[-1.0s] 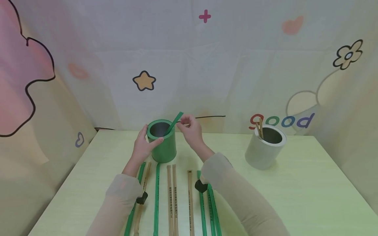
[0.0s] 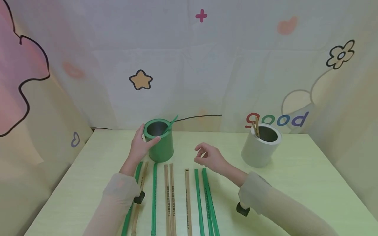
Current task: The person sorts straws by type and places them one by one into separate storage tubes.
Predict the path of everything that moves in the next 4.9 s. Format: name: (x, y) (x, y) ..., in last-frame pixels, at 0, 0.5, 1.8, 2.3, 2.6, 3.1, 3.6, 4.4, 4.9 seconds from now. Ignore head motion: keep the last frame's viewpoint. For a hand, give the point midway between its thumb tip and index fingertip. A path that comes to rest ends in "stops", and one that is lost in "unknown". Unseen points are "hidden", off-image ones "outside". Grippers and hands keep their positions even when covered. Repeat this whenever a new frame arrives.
green wrapped straw: (211, 203) (211, 203) (213, 204) (217, 204) (218, 204) (219, 202) (221, 188) (210, 148) (193, 120)
right hand: (196, 152) (203, 163) (209, 179) (209, 179) (210, 179) (212, 176) (213, 163) (208, 127) (200, 105)

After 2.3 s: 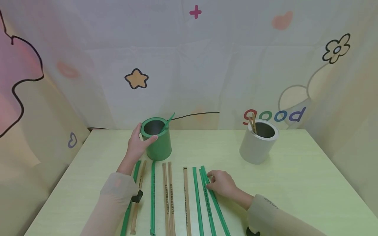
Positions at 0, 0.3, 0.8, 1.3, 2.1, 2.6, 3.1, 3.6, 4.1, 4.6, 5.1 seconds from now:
green wrapped straw: (215, 201) (216, 201) (218, 199) (218, 186) (207, 146) (189, 118) (182, 103) (173, 109) (170, 116) (168, 121) (168, 120)
right hand: (207, 176) (208, 176) (210, 174) (210, 160) (204, 125) (196, 103) (191, 93) (181, 101) (177, 109) (173, 116) (175, 122)

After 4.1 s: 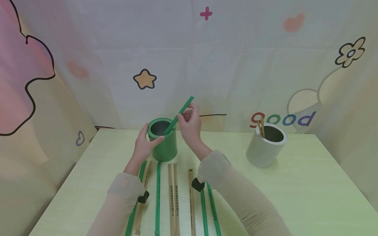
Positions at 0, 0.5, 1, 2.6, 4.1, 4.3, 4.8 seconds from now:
right hand: (184, 111) (181, 117) (182, 123) (206, 175) (210, 185) (210, 185) (211, 181)

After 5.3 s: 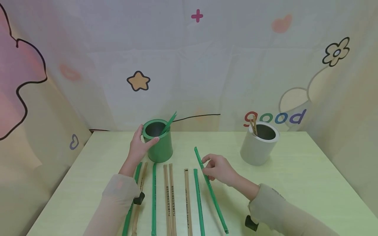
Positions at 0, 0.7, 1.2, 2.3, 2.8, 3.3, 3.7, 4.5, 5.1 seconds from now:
green wrapped straw: (211, 190) (203, 165) (193, 138) (183, 102) (175, 107) (171, 115) (169, 119) stops
right hand: (203, 164) (199, 142) (194, 119) (191, 93) (182, 99) (175, 111) (173, 119) (184, 150) (194, 168)

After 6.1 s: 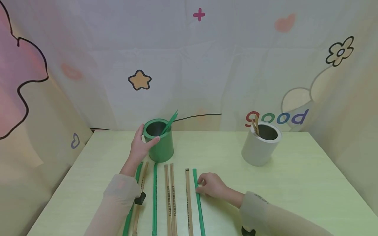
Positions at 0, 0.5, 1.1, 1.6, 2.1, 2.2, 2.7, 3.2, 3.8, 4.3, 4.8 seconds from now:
green wrapped straw: (198, 203) (199, 203) (204, 202) (206, 200) (170, 206) (170, 206) (170, 206) (171, 207) (174, 206) (178, 204) (179, 193)
right hand: (199, 183) (198, 183) (200, 182) (200, 177) (200, 175) (199, 177) (183, 192) (177, 194) (178, 191) (179, 188) (179, 170)

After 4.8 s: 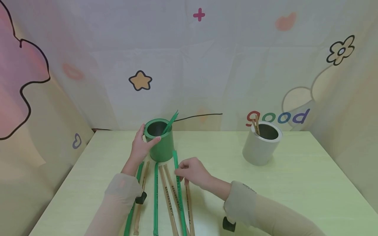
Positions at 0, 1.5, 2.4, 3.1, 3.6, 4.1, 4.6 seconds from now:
green wrapped straw: (180, 193) (175, 116) (170, 122) stops
right hand: (180, 170) (182, 109) (172, 126) (179, 140) (194, 143) (217, 131) (250, 119)

